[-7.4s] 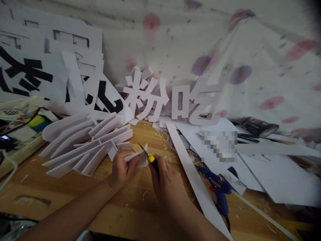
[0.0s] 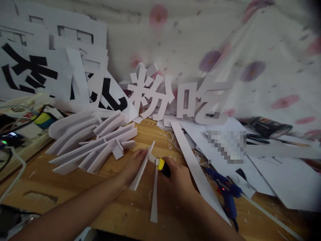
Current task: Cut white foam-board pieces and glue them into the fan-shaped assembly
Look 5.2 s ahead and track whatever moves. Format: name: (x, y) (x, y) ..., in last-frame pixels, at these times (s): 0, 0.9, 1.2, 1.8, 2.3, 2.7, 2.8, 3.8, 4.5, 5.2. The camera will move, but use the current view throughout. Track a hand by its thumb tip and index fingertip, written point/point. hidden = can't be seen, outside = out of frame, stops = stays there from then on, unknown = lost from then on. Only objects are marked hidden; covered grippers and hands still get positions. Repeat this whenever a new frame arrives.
yellow and black utility knife: (164, 167) (161, 170) (167, 160) (165, 162) (172, 149) (165, 157) (166, 158) hidden (181, 173) (181, 173)
small rectangular white foam-board piece: (142, 167) (144, 171) (144, 174) (144, 174) (144, 177) (144, 167) (145, 169) (162, 154) (170, 150) (161, 154)
thin tapered white foam strip: (154, 195) (154, 195) (154, 195) (154, 195) (154, 195) (154, 195) (154, 195) (154, 195) (147, 192) (125, 188)
left hand: (149, 149)/(147, 158) (150, 151)/(146, 159) (151, 152)/(148, 159) (151, 153)/(148, 159) (151, 154)/(148, 162) (144, 149)/(143, 149) (145, 150)/(145, 149) (134, 155)/(135, 145) (154, 195)/(164, 174) (130, 181)/(138, 166)
right hand: (161, 169)/(159, 163) (158, 173)/(156, 169) (164, 163)/(162, 159) (163, 163)/(161, 160) (168, 152)/(168, 149) (163, 159)/(166, 151) (163, 157)/(164, 144) (174, 161)/(171, 165) (180, 162)/(175, 159) (173, 160)/(171, 161)

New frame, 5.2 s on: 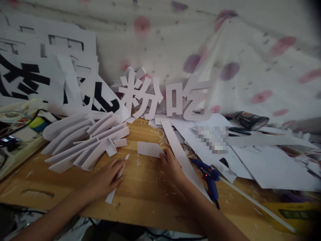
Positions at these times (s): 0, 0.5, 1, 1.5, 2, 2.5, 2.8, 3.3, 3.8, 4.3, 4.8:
small rectangular white foam-board piece: (150, 149) (147, 151) (151, 162) (123, 170) (139, 162) (150, 143) (149, 146) (144, 167) (140, 171) (136, 169) (136, 169)
thin tapered white foam strip: (117, 181) (104, 192) hidden hidden hidden hidden hidden hidden hidden hidden hidden
fan-shaped white foam-board assembly: (86, 142) (86, 142) (86, 142) (84, 143) (87, 142) (79, 172) (88, 176) stops
left hand: (122, 175)/(129, 161) (91, 196)/(109, 186) unknown
right hand: (162, 154)/(160, 155) (157, 157)/(156, 157) (159, 175)/(157, 177) (132, 184)/(131, 188) (151, 168)/(149, 168) (159, 149)/(158, 148) (157, 153)/(157, 147) (162, 173)/(159, 171) (154, 178)/(149, 175) (144, 174)/(139, 170) (144, 175)/(139, 170)

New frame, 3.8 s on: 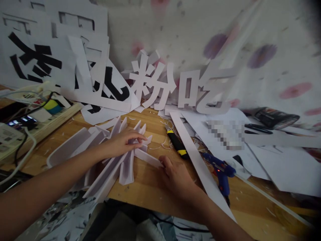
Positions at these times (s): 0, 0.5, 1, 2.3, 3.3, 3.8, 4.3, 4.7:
small rectangular white foam-board piece: (149, 159) (145, 157) (145, 157) (144, 149) (144, 149) (146, 151) (145, 157) (145, 157)
left hand: (141, 144)/(146, 140) (140, 146)/(148, 140) (138, 140)/(144, 133) (132, 144)/(142, 135) (134, 144)/(144, 136) (134, 141)/(144, 136) (139, 144)/(146, 139) (140, 147)/(145, 140)
right hand: (163, 167)/(158, 164) (153, 163)/(148, 158) (153, 163)/(148, 158) (151, 154)/(150, 152) (152, 155)/(150, 151) (153, 159)/(153, 160) (152, 162)/(151, 162) (152, 162)/(151, 162)

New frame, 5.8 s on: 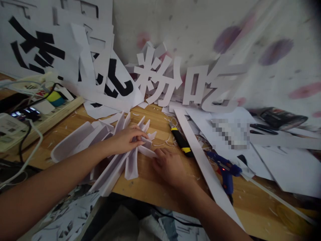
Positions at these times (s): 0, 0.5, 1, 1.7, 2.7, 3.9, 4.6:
right hand: (156, 158)/(154, 157) (156, 156)/(154, 156) (159, 160)/(153, 150) (157, 155)/(152, 154) (157, 156)/(153, 157) (152, 157)/(152, 154) (150, 157)/(151, 152)

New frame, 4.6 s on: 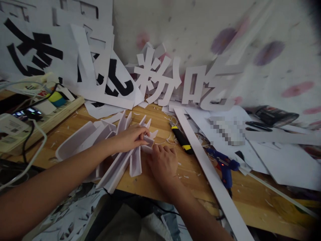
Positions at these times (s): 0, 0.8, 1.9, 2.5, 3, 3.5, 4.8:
yellow and black utility knife: (181, 138) (181, 138) (180, 135) (175, 137) (166, 161) (165, 165) (164, 165)
small rectangular white foam-board piece: (148, 150) (163, 150) (152, 161) stops
fan-shaped white foam-board assembly: (109, 150) (108, 151) (103, 142) stops
left hand: (146, 142)/(149, 137) (145, 155)/(151, 139) (153, 183)/(160, 172) (148, 178)/(154, 170) (148, 177)/(154, 171) stops
right hand: (152, 155)/(153, 150) (167, 154)/(164, 146) (176, 141)/(176, 133) (178, 140)/(178, 137) (169, 166)/(168, 164) (167, 169)/(168, 169) (167, 169)/(165, 168)

